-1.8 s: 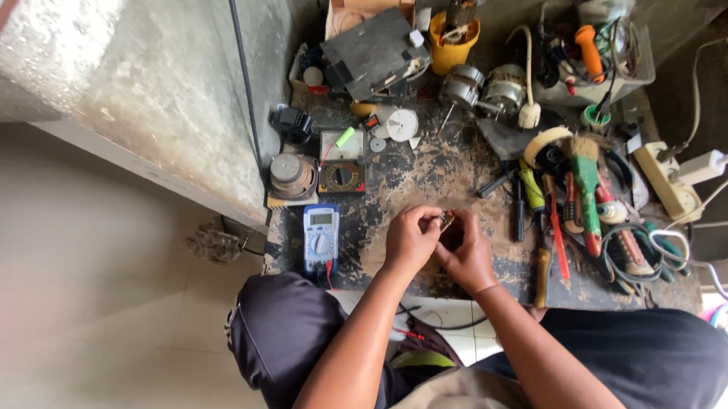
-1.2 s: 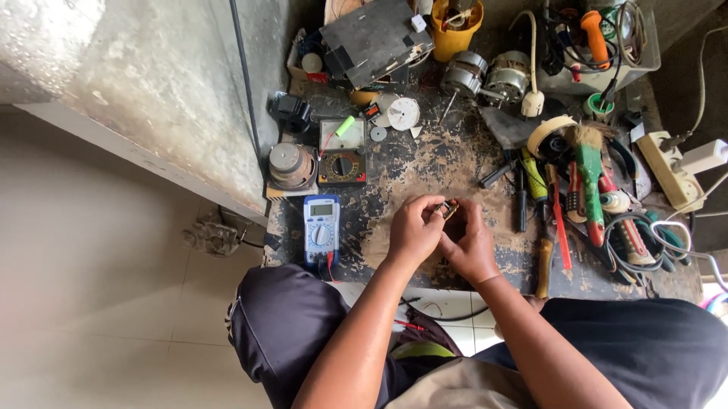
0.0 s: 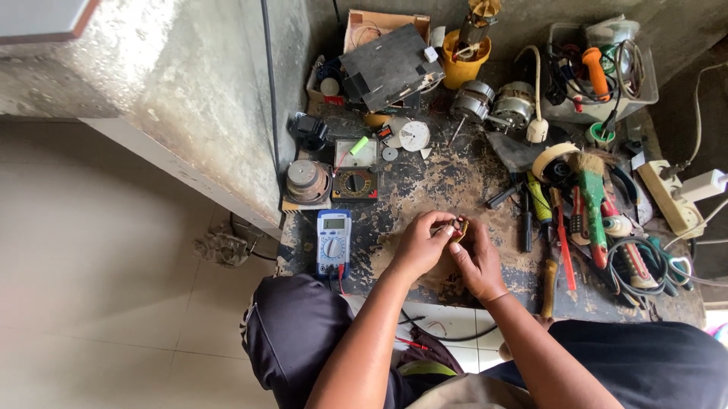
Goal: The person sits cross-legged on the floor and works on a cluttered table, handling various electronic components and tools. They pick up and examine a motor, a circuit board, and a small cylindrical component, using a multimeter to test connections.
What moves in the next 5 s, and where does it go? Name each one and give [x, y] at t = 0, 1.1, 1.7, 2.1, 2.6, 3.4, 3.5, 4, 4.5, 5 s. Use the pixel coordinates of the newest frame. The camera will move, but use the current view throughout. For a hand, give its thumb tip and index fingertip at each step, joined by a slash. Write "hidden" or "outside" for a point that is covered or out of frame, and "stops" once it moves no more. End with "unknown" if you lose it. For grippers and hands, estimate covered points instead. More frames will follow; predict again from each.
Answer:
round circuit board: [457, 228] [429, 198] [427, 202] [428, 204] [431, 208] [442, 210] [444, 209] [448, 212] [450, 216] [426, 209]
left hand: [450, 227]/[452, 216] [408, 192]/[421, 178] [405, 200]/[419, 182] [405, 200]/[421, 183] [409, 201]/[425, 187] [426, 204]/[439, 187] [429, 206]/[439, 188] [437, 216]/[442, 196] [448, 227]/[448, 204] [443, 226]/[418, 176]
right hand: [451, 244]/[462, 212] [439, 250]/[445, 228] [438, 249]/[443, 232] [439, 248]/[443, 232] [439, 247]/[443, 232] [441, 246]/[448, 238] stops

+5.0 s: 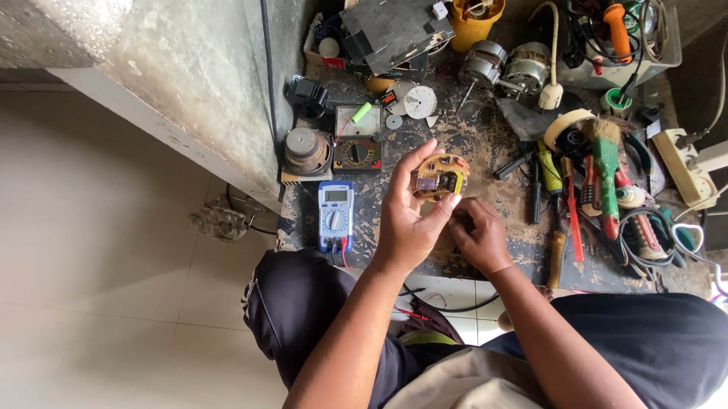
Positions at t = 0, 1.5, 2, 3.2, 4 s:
round circuit board: [441, 178] [431, 200] [436, 206] [424, 198] [430, 193]
left hand: [458, 196]/[434, 142] [435, 190]/[430, 166] [442, 199]/[438, 181] [427, 181]/[420, 171] [444, 197]/[423, 162]

